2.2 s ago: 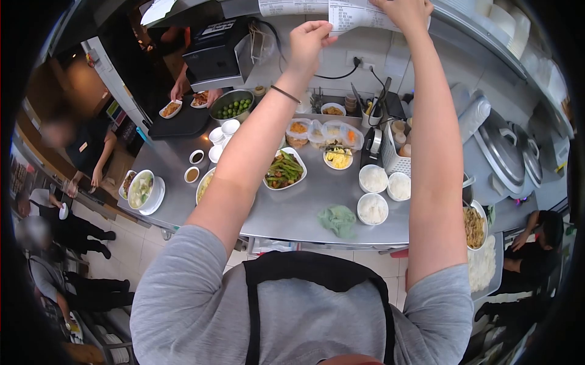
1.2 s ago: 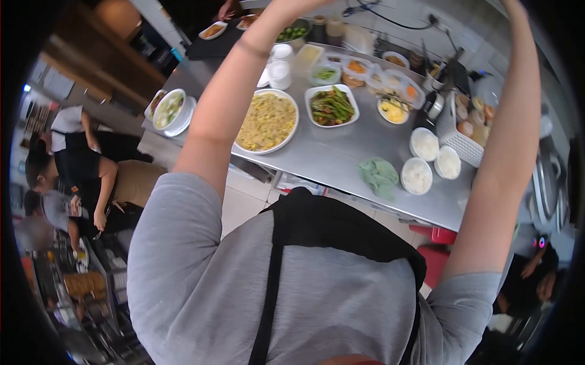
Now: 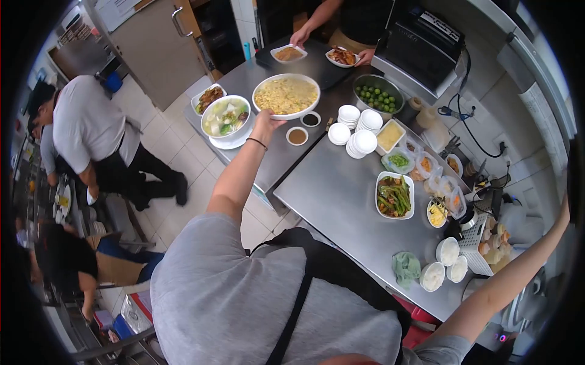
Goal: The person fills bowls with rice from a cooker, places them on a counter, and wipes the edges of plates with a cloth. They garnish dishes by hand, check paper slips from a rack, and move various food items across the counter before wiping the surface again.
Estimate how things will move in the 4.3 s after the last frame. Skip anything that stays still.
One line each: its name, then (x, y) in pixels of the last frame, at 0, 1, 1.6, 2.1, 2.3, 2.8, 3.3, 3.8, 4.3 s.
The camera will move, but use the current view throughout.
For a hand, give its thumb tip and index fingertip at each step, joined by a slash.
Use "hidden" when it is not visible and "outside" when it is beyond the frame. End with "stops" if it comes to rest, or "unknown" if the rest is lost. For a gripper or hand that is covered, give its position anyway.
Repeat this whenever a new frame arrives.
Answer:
white plate of fried rice: (286, 95) (298, 112) stops
left hand: (271, 108)/(275, 108) (529, 166)/(530, 162) (556, 167)/(554, 165) (555, 164)/(555, 165) (555, 165)/(556, 165) (554, 166)/(554, 166) (550, 162)/(550, 165) (548, 160)/(548, 165) (544, 159)/(542, 167)

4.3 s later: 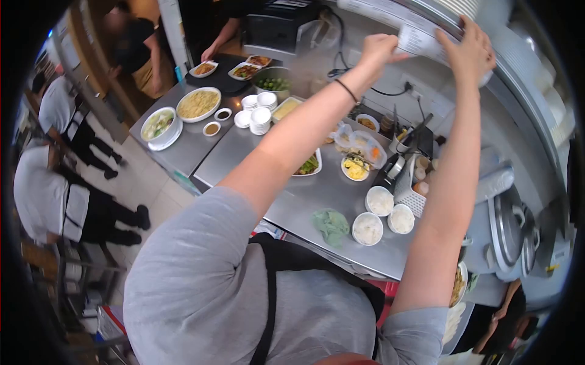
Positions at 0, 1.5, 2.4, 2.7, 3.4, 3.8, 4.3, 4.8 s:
green cloth: (331, 226) (331, 226) (331, 226) (323, 224) (229, 150) (283, 214) (351, 259) (221, 209)
left hand: (398, 40)/(401, 47) (396, 47)/(393, 40) (337, 94)/(340, 86) (266, 143)/(270, 144) (195, 161)/(199, 163) (227, 171)/(230, 175) (250, 163)/(248, 152) (193, 190)/(197, 194)
right hand: (442, 30)/(464, 16) (446, 30)/(465, 17) (355, 175)/(357, 170) (334, 225)/(335, 223) (224, 153)/(235, 140) (283, 219)/(286, 211) (351, 263)/(359, 256) (231, 211)/(222, 201)

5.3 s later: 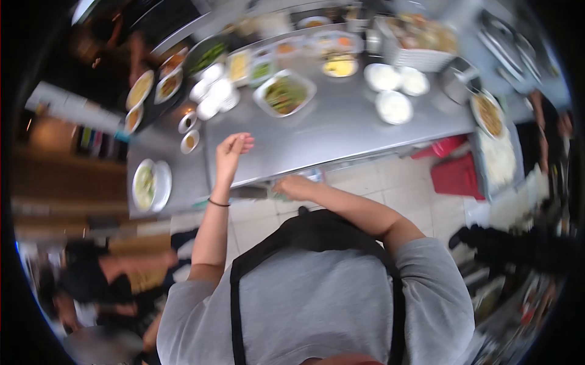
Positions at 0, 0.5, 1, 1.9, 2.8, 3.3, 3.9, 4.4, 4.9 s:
green cloth: (277, 190) (443, 195) (461, 204) (395, 72) hidden hidden hidden (357, 113) (357, 113)
white plate of stir-fried noodles: (488, 115) (488, 115) (490, 118) (394, 121) (243, 129) (247, 128) (247, 118) (260, 102) (264, 100)
pinch of chopped green onions: hidden hidden hidden hidden hidden hidden (260, 64) (259, 94) (263, 93)
left hand: (242, 133)/(249, 133) (469, 132)/(466, 132) (484, 116)/(482, 111) (356, 132)/(358, 123) (228, 163)/(224, 150) (229, 160)/(226, 148) (229, 146)/(226, 135) (238, 129)/(235, 120) (238, 130)/(234, 119)
right hand: (284, 190)/(276, 188) (453, 193)/(454, 190) (478, 198)/(475, 198) (422, 76)/(409, 73) (258, 69)/(259, 69) (257, 70)/(257, 73) (254, 59)/(252, 57) (244, 77)/(240, 79) (244, 63)/(238, 66)

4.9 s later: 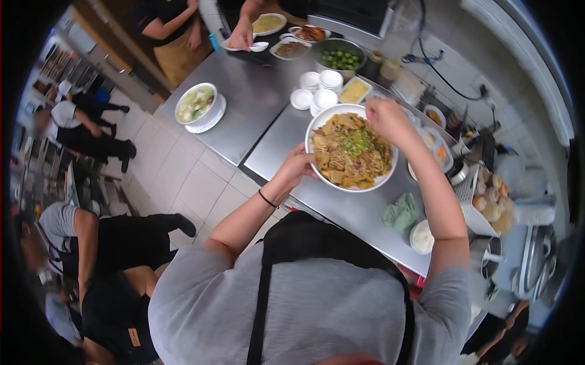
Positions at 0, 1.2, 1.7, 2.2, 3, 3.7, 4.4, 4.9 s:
green cloth: (400, 214) (400, 214) (400, 214) (400, 214) (313, 200) (240, 132) (177, 105) (215, 148)
white plate of stir-fried noodles: (352, 149) (257, 92) stops
white bowl of soup on a saucer: (197, 104) (197, 104) (194, 97) (211, 81) (214, 74) stops
pinch of chopped green onions: (356, 142) (256, 86) stops
left hand: (315, 156)/(319, 142) (222, 126)/(225, 125) (194, 122)/(194, 121) (205, 104)/(205, 104) (183, 117)/(185, 118) (157, 174)/(159, 172) (154, 205)/(156, 205) (168, 166)/(172, 166)
right hand: (372, 117)/(365, 113) (361, 159)/(359, 148) (369, 153)/(370, 146) (408, 200)/(409, 199) (311, 208)/(314, 197) (233, 147)/(225, 133) (169, 115)/(175, 105) (218, 153)/(210, 141)

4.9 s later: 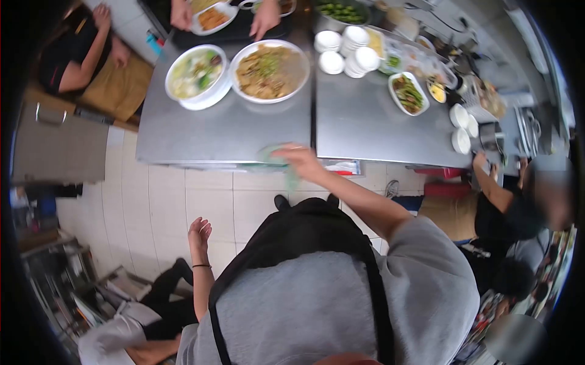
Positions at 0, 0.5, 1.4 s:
green cloth: (277, 159) (340, 132) (450, 123)
left hand: (197, 219)/(199, 215) (249, 152)/(256, 149) (442, 145)/(440, 145)
right hand: (292, 161)/(274, 153) (334, 138)/(338, 124) (464, 129)/(465, 125)

